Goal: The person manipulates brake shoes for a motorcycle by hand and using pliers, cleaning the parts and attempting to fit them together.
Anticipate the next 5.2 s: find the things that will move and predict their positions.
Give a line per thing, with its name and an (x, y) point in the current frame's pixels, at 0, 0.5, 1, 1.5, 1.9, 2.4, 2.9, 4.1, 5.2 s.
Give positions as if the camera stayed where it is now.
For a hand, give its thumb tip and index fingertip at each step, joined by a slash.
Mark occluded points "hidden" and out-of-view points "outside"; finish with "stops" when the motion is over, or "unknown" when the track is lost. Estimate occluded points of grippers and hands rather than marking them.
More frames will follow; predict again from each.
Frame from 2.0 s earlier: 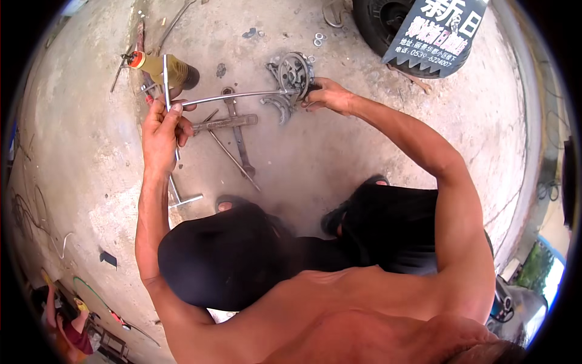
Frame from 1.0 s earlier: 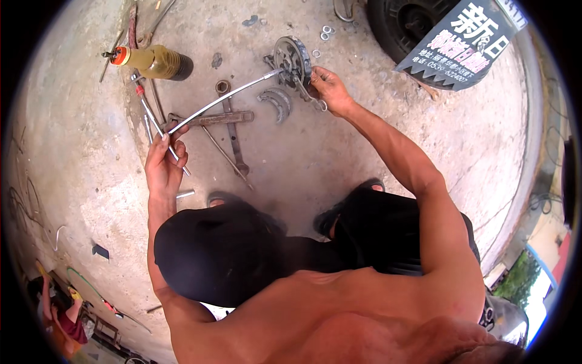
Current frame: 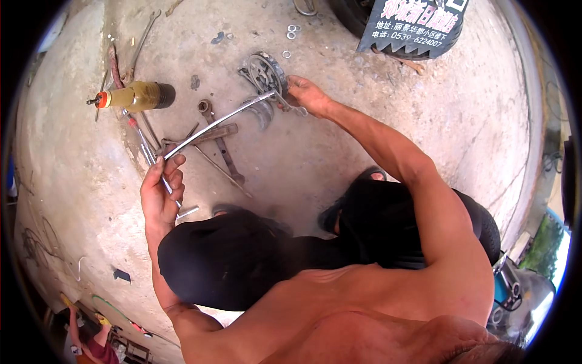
long chrome T-handle socket wrench: (216, 123) (213, 118) (214, 116) (215, 126) (214, 124) (209, 109) (203, 112) (199, 110) (192, 106)
round drum brake backing plate with lever: (266, 76) (272, 68) (270, 64) (264, 71) (265, 69) stops
left hand: (158, 158)/(171, 148) (171, 151)/(170, 146) (161, 138)/(177, 138) (159, 150)/(180, 151) (181, 162)/(179, 152) (159, 143)/(148, 147) (150, 160)/(151, 143) (134, 153)/(142, 138) (130, 149)/(127, 122)
right hand: (283, 85)/(278, 91) (283, 76)/(274, 78) (281, 73)/(275, 78) (279, 82)/(271, 85) (279, 76)/(273, 83) (278, 72)/(274, 78) (277, 77)/(272, 80) (275, 75)/(270, 80) (272, 75)/(267, 80)

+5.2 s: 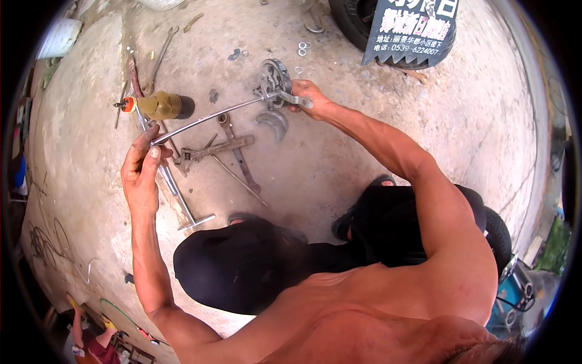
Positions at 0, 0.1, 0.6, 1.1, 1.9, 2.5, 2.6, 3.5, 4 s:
long chrome T-handle socket wrench: (214, 116) (214, 118) (211, 118) (213, 119) (217, 122) (224, 125) (223, 126) (239, 128) (232, 176)
left hand: (155, 152)/(153, 127) (153, 151)/(154, 126) (147, 159)/(149, 138) (163, 162)/(154, 140) (162, 139)/(160, 121) (180, 161)/(174, 146) (180, 162)/(175, 147) (204, 166)/(204, 156) (208, 190)/(209, 189)

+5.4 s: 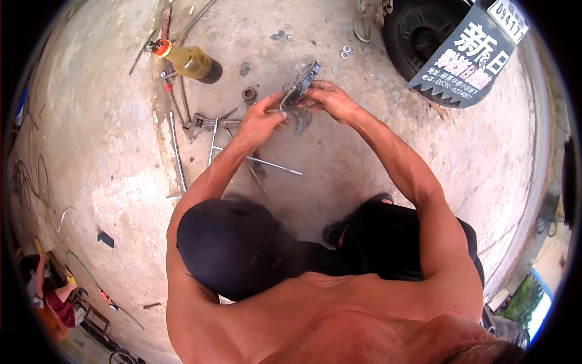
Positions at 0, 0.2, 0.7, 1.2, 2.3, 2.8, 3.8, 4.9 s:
round drum brake backing plate with lever: (300, 86) (298, 87) (299, 87) (298, 90) (293, 87) (261, 112) (258, 109) (316, 74)
left hand: (281, 113)/(285, 94) (282, 112)/(282, 97) (278, 100)/(282, 93) (279, 106)/(282, 94) (275, 118)/(274, 100) (233, 109)/(254, 98) (225, 99)/(250, 89) (260, 93)/(267, 96)
right hand: (305, 88)/(295, 91) (301, 93)/(293, 98) (302, 91)/(292, 98) (300, 103)/(289, 102) (300, 110)/(298, 93) (307, 119)/(300, 86) (310, 87)/(305, 74) (338, 74)/(331, 81)

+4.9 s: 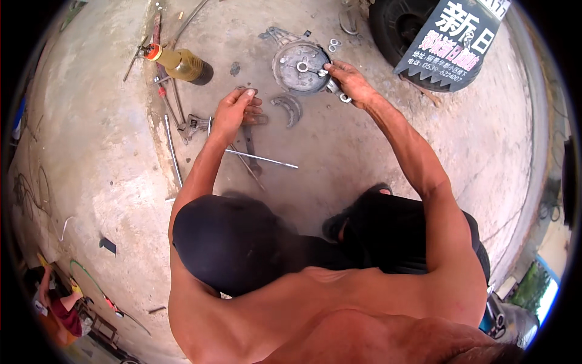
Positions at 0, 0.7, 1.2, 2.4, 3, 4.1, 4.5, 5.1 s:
round drum brake backing plate with lever: (303, 68) (314, 94) (323, 92) stops
pair of curved brake shoes: (288, 108) (290, 109) (301, 100) (266, 122) (248, 113) (327, 131) (362, 73) (345, 84)
left hand: (249, 91)/(257, 93) (290, 122)/(282, 105) (275, 123)/(264, 91) (259, 108)/(264, 103) (233, 92)/(243, 95) (297, 130)/(296, 133) (309, 86)/(303, 89) (320, 96)/(311, 90)
right hand: (324, 66)/(318, 74) (336, 96)/(344, 95) (293, 97)/(289, 100) (272, 108)/(265, 98) (266, 107)/(265, 106) (327, 128)/(326, 125) (339, 77)/(336, 79) (336, 87)/(327, 76)

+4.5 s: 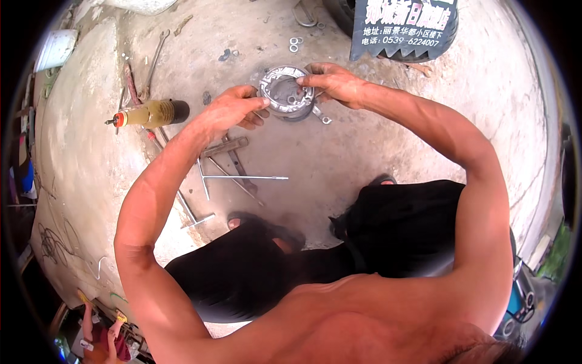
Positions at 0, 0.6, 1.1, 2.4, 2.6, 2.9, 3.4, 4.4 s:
left hand: (268, 103)/(266, 106) (288, 106)/(281, 100) (271, 86)/(270, 84) (294, 113)/(289, 107) (295, 113)/(289, 107) (294, 111)/(289, 107) (286, 99)/(289, 102) (280, 87)/(274, 91)
right hand: (297, 83)/(298, 84) (300, 93)/(291, 82) (289, 80)/(288, 72) (303, 97)/(292, 87) (304, 95)/(290, 85) (299, 92)/(288, 82) (296, 87)/(290, 78) (305, 94)/(294, 85)

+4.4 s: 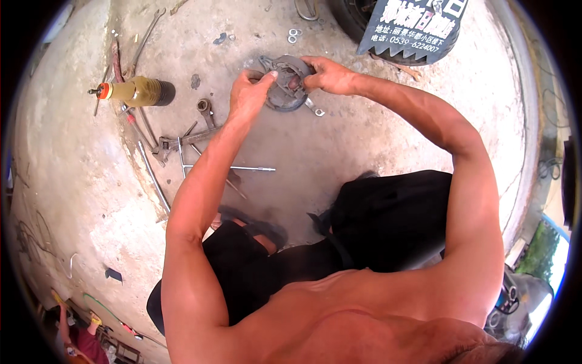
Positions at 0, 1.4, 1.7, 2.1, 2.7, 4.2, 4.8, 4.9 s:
pair of curved brake shoes: (288, 77) (280, 87) (282, 88) (281, 89) (281, 88) (282, 87) (282, 81) (280, 81)
left hand: (276, 74)/(268, 78) (288, 104)/(282, 101) (288, 104)/(279, 101) (284, 105)/(272, 104) (287, 104)/(259, 104) (278, 92)/(261, 87) (296, 104)/(287, 92) (299, 107)/(291, 97)
right hand: (303, 84)/(290, 74) (302, 87)/(292, 77) (301, 85)/(293, 75) (296, 85)/(288, 75) (296, 85)/(289, 71) (293, 83)/(289, 69) (287, 83)/(292, 70) (287, 84)/(292, 71)

